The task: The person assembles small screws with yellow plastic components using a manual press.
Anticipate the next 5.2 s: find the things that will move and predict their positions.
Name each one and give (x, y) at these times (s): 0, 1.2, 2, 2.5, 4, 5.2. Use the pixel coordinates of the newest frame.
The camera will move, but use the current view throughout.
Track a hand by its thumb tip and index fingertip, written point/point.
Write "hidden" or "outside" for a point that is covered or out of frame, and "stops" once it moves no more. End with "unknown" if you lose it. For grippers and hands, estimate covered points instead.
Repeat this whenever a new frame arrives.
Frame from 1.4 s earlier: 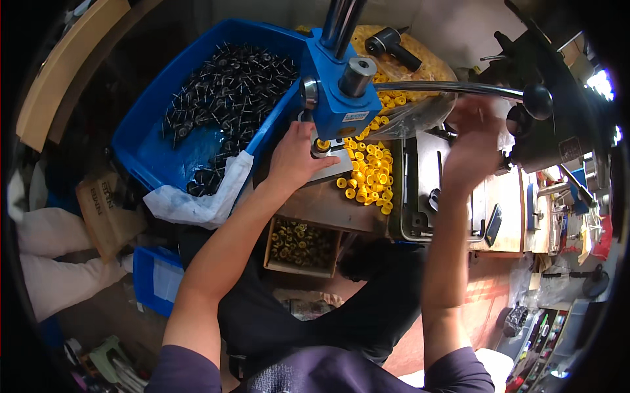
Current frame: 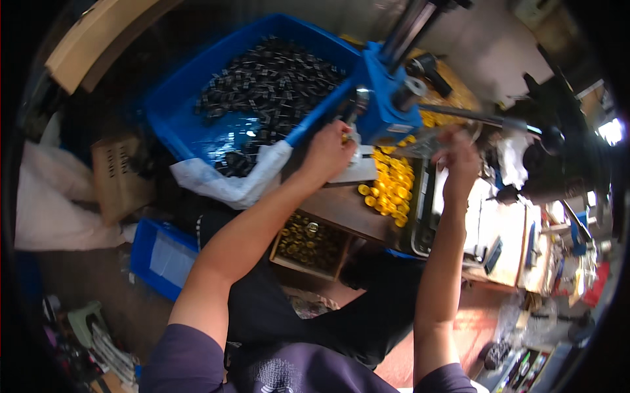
black screw piece: hidden hidden (342, 143) (358, 151) (354, 141) (342, 139)
yellow plastic cap: hidden hidden (353, 156) (358, 154) (354, 144) (345, 136)
left hand: (350, 143)/(348, 134) (203, 113)/(201, 107) (353, 144)/(348, 138) (365, 157)/(354, 142) (361, 151)/(348, 137) (350, 145)/(341, 139)
right hand: (458, 142)/(448, 135) (394, 152)/(395, 146) (369, 164)/(366, 155) (418, 149)/(416, 146) (440, 131)/(438, 131) (367, 155)/(366, 147)

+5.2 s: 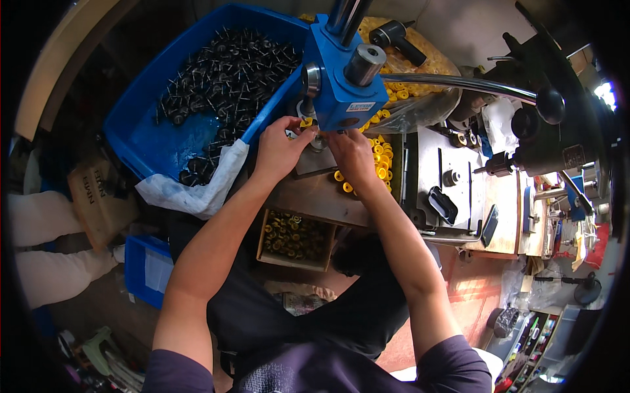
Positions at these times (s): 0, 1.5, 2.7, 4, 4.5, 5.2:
chrome press lever with black knob: (482, 86) (398, 166) (476, 87) (476, 87) (476, 87) (459, 145)
black screw piece: (303, 126) (327, 138) hidden hidden hidden hidden
yellow plastic cap: (306, 122) (327, 135) hidden hidden hidden hidden
black screw piece: hidden hidden hidden (302, 130) (317, 136) (325, 135)
left hand: (312, 131)/(302, 125) (330, 146)/(316, 128) (239, 104)/(237, 103) (311, 131)/(314, 129) (317, 139)/(312, 128) (328, 145)/(315, 127)
right hand: (334, 139)/(331, 131) (413, 201)/(405, 182) (373, 139)/(369, 136) (341, 144)/(335, 136) (359, 137)/(355, 132) (513, 188)/(507, 160)

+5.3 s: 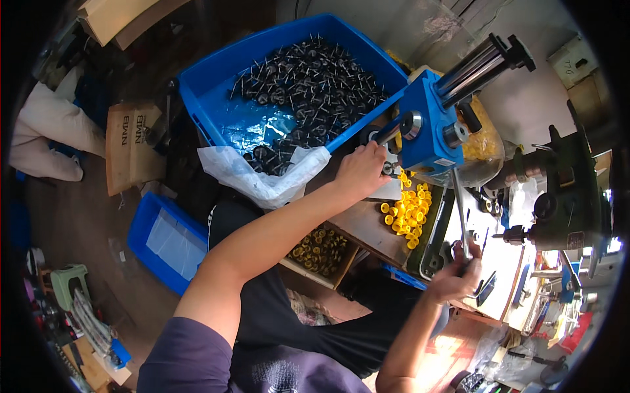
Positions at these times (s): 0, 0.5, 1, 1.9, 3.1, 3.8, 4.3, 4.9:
chrome press lever with black knob: (462, 221) (436, 214) (521, 169) (521, 169) (439, 214) (522, 161) stops
black screw piece: (387, 169) (378, 167) (379, 154) (368, 156) (380, 169) (375, 157) hidden hidden
left hand: (385, 178)/(379, 158) (377, 176)/(371, 159) (380, 163)/(370, 146) (377, 165)/(370, 153) (379, 176)/(373, 158) (378, 165)/(375, 151) (328, 233)/(331, 225) (321, 270)/(318, 262)
right hand: (479, 263)/(477, 245) (446, 248)/(440, 234) (439, 183)/(439, 181) (398, 180)/(396, 172) (446, 249)/(438, 235) (574, 197)/(560, 153) (445, 184)/(433, 183) (418, 203)/(419, 195)

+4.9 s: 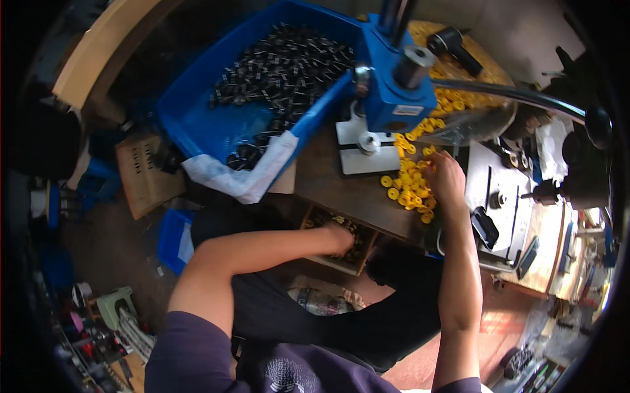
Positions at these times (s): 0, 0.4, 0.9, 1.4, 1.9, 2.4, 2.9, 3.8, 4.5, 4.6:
chrome press lever with black knob: (532, 98) (532, 98) (532, 98) (532, 98) (532, 98) (532, 98) (531, 95) (542, 90) (533, 89) (533, 89)
black screw piece: hidden hidden hidden (349, 141) (350, 122) (363, 144) (368, 129) (374, 125) (349, 123) (349, 122)
yellow plastic cap: hidden hidden hidden (383, 141) (364, 140) hidden hidden hidden (353, 121) (353, 119)
left hand: (339, 257)/(337, 248) (253, 124)/(251, 121) (253, 132)/(252, 130) (343, 133)/(335, 128) (359, 123)/(355, 119) (369, 143)/(360, 126) (374, 140)/(363, 121) (378, 136)/(367, 121) (366, 130)/(353, 115) (365, 129)/(352, 115)
right hand: (429, 170)/(429, 160) (422, 164)/(418, 159) (424, 165)/(420, 158) (393, 141)/(392, 137) (382, 143)/(380, 137) (395, 146)/(394, 142) unknown

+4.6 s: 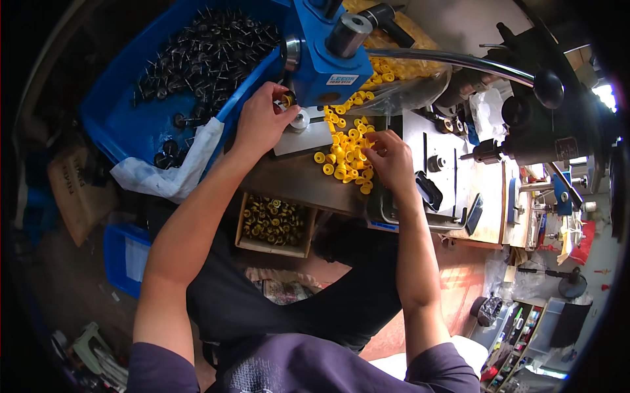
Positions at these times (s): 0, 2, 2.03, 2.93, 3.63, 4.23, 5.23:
chrome press lever with black knob: (474, 62) (385, 145) (387, 145) (472, 70) (472, 70) (472, 70) (446, 110)
black screw piece: (283, 102) (309, 118) (311, 117) (283, 141) hidden hidden hidden
yellow plastic cap: (287, 99) (309, 116) (311, 115) (285, 141) hidden hidden hidden
black screw piece: hidden hidden hidden hidden hidden (282, 104) (300, 116)
left hand: (300, 107)/(287, 95) (313, 125)/(301, 109) (313, 125)/(301, 109) (281, 112)/(298, 120) (174, 117)/(177, 112) (293, 102)/(287, 101) (304, 128)/(290, 110)
right hand: (365, 151)/(368, 137) (410, 187)/(405, 168) (400, 183)/(397, 165) (346, 138)/(347, 130) (353, 121)/(354, 115) (316, 129)/(310, 116) (531, 148)/(511, 142)

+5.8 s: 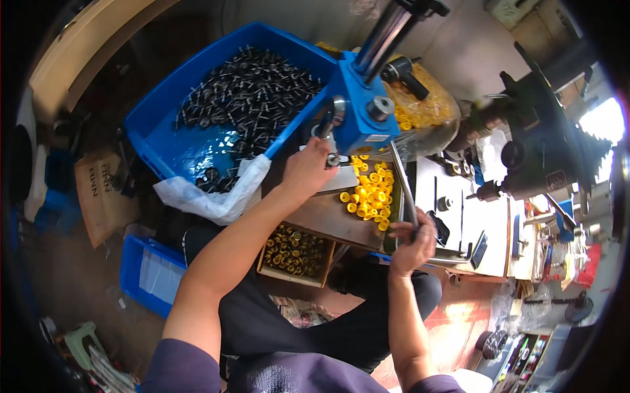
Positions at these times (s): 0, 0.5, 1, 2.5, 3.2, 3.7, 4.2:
chrome press lever with black knob: (406, 192) (477, 126) (477, 126) (471, 123) (396, 189) (476, 123) (476, 123)
black screw piece: (332, 160) (327, 147) (318, 155) (337, 158) (334, 161) (335, 156) (283, 175)
yellow plastic cap: hidden (326, 151) (322, 152) (338, 155) (334, 159) (337, 153) (283, 172)
left hand: (335, 169)/(327, 153) (333, 156)/(320, 141) (330, 160)/(319, 148) (342, 166)/(330, 145) (337, 169)/(324, 147) (341, 164)/(328, 148) (295, 147)/(298, 161)
right hand: (430, 225)/(421, 213) (395, 162)/(394, 156) (365, 175)/(364, 176) (554, 127)/(532, 114) (409, 221)/(402, 209) (469, 133)/(453, 120) (379, 174)/(376, 171)

